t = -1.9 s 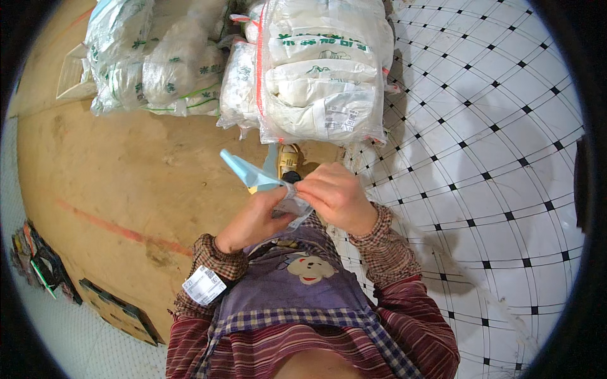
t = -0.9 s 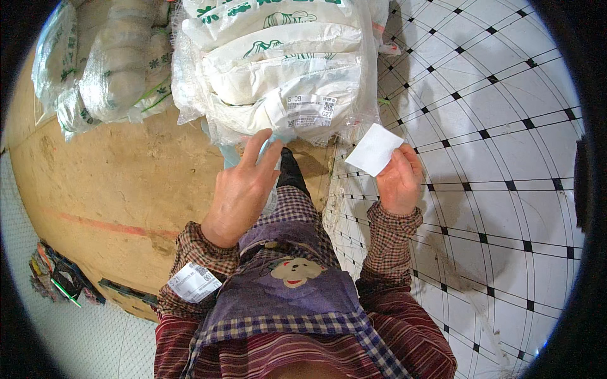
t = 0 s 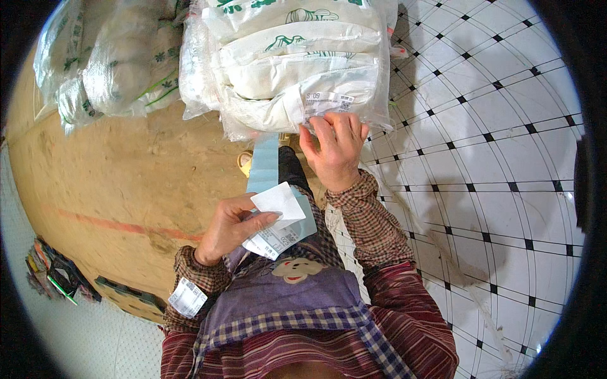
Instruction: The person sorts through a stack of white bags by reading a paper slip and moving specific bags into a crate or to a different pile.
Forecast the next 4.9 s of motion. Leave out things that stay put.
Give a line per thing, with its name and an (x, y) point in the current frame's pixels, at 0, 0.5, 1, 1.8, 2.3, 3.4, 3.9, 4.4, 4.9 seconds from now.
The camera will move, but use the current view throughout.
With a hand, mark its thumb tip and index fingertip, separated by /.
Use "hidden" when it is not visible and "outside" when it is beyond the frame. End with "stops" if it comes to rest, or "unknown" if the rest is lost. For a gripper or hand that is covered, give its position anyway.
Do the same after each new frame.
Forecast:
label strip with blue backing: (283, 229) (257, 210) (267, 208) (259, 238) (280, 224) (254, 189) (247, 194) (250, 130) (325, 124)
white shipping label: (279, 203) (263, 173) (283, 164) (269, 185) (367, 125) (326, 100) stops
white shipping label: (327, 106) (384, 118) (317, 225) (195, 321) stops
white shipping label: hidden hidden hidden hidden hidden (248, 219) (262, 235) (408, 113) (379, 90)
left hand: (273, 219)/(279, 209) (254, 189)/(252, 186) (268, 183)/(263, 173) (262, 211)/(270, 192) (290, 214)/(291, 197) (265, 242)/(197, 182) (276, 242)/(274, 222) (248, 189)/(257, 165) (297, 127)/(301, 94)
right hand: (308, 129)/(315, 124) (405, 141)/(406, 136) (322, 274)/(322, 265) (296, 207)/(302, 194) (371, 127)/(376, 122) (289, 208)/(272, 191) (274, 224)/(271, 211) (432, 118)/(427, 108) (404, 97)/(400, 94)

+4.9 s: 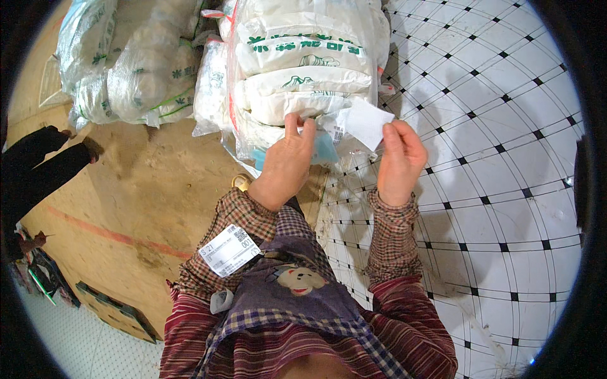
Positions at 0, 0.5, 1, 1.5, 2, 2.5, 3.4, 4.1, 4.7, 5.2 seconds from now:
label strip with blue backing: (322, 150) (268, 172) (263, 173) (279, 182) (299, 183) (298, 192) (286, 213) (248, 227) (146, 214) (225, 135)
white shipping label: (367, 123) (298, 108) stops
white shipping label: hidden hidden hidden hidden hidden hidden hidden (253, 272) (336, 68) (318, 35)
left hand: (299, 151)/(305, 123) (301, 175)/(308, 147) (298, 176)/(308, 145) (289, 222)/(251, 123) (287, 233)/(286, 189) (281, 263)/(291, 231) (267, 294)/(280, 259) (260, 286)/(254, 275) (200, 190)/(207, 146) (293, 116)/(293, 95)
right hand: (386, 129)/(383, 126) (300, 133)/(298, 116) (297, 92)/(285, 98) (300, 179)/(291, 167) (334, 147)/(319, 135) (338, 135)/(324, 128) (335, 128)/(320, 121) (260, 280)/(258, 272) (364, 66)/(354, 65) (333, 22)/(315, 23)

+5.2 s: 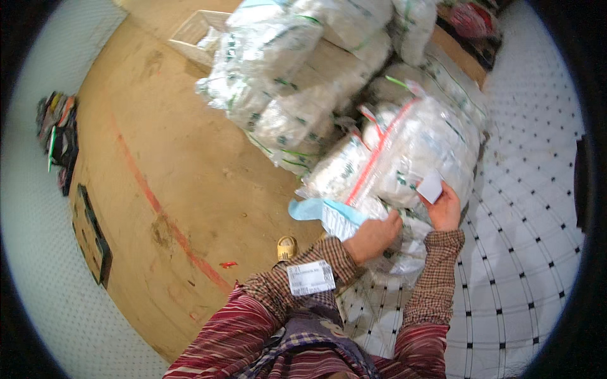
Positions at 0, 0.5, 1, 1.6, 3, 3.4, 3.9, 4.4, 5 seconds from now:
label strip with blue backing: (334, 217) (324, 219) (324, 219) (323, 217) (325, 215) (336, 216) (361, 214) (258, 199) (199, 189)
white shipping label: (430, 187) (427, 211) (426, 214) (446, 213) (402, 198) (415, 200) stops
left hand: (385, 234)/(394, 220) (379, 240)/(394, 221) (390, 237)/(396, 221) (368, 237)/(391, 216) (360, 241)/(385, 220) (360, 243)/(396, 220) (351, 208)/(369, 160) (255, 204)/(254, 176) (200, 196)/(199, 178)
right hand: (443, 182)/(432, 175) (445, 209)/(437, 201) (443, 215)/(435, 203) (451, 220)/(448, 218) (408, 187)/(397, 192) (487, 144)/(490, 125) (458, 135)/(447, 131) (258, 115)/(248, 94) (253, 160)/(259, 154)

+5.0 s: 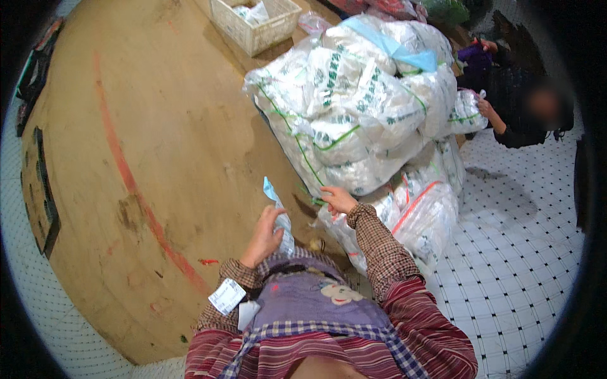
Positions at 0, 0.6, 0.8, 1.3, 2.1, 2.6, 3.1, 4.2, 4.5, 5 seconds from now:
label strip with blue backing: (282, 223) (275, 230) (291, 210) (434, 226) (417, 272) (408, 261) (400, 247) (396, 247) (393, 246) (429, 253)
white shipping label: hidden hidden hidden (430, 240) (420, 276) (446, 258) (436, 263) (429, 245) (424, 242) (446, 249)
left hand: (281, 230)/(284, 211) (269, 228)/(269, 211) (281, 206)/(280, 186) (406, 266)/(418, 201) (409, 282)/(413, 275) (406, 258)/(408, 256) (414, 251)/(424, 246) (410, 258)/(422, 251) (406, 258)/(419, 252) (430, 249)/(433, 235)
right hand: (324, 197)/(321, 187) (300, 181)/(306, 161) (312, 177)/(307, 178) (451, 234)/(444, 223) (420, 279)/(425, 270) (445, 260)/(443, 255) (438, 266)/(432, 255) (426, 245)/(428, 241) (418, 242)/(422, 234) (436, 280)/(428, 279)

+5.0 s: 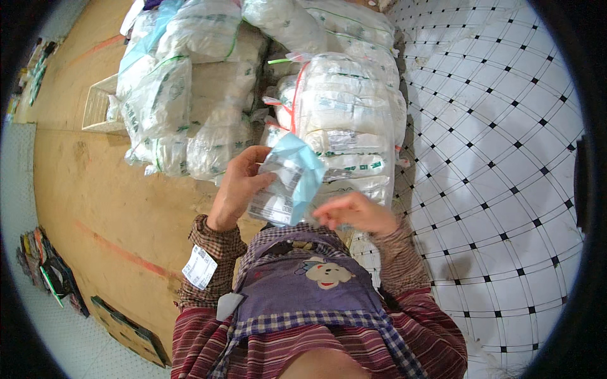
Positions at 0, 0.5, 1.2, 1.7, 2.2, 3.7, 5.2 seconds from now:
label strip with blue backing: (286, 182) (268, 216) (299, 200) (290, 183) (297, 186) (277, 141) (295, 161)
white shipping label: hidden (258, 218) (337, 176) (341, 111) (344, 109) (343, 119) (344, 118)
left hand: (274, 181)/(275, 155) (257, 247)/(262, 225) (287, 214)/(293, 203) (283, 195)/(287, 182) (289, 183)/(288, 177) (316, 137)/(328, 115) (288, 207)/(285, 178)
right hand: (332, 209)/(323, 212) (287, 197)/(277, 190) (343, 168)/(339, 168) (338, 126)/(342, 116) (339, 113)/(343, 105) (348, 140)/(349, 118) (324, 153)/(319, 169)

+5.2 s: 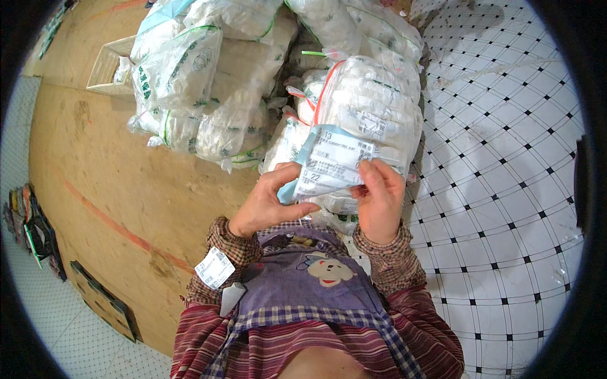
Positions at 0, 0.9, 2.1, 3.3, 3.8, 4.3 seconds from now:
label strip with blue backing: (332, 163) (337, 178) (320, 148) (264, 132) (310, 124) (312, 145)
white shipping label: hidden (319, 223) (334, 162) (427, 128) (415, 131) (401, 128)
left hand: (314, 209)/(316, 178) (312, 245)/(325, 191) (315, 151)/(328, 156) (239, 133)/(238, 127) (351, 130)/(360, 118) (350, 152)/(358, 139)
right hand: (365, 162)/(357, 177) (388, 125)/(376, 132) (331, 182)/(344, 165) (441, 130)/(433, 129) (432, 130)/(424, 132) (417, 134)/(409, 134)

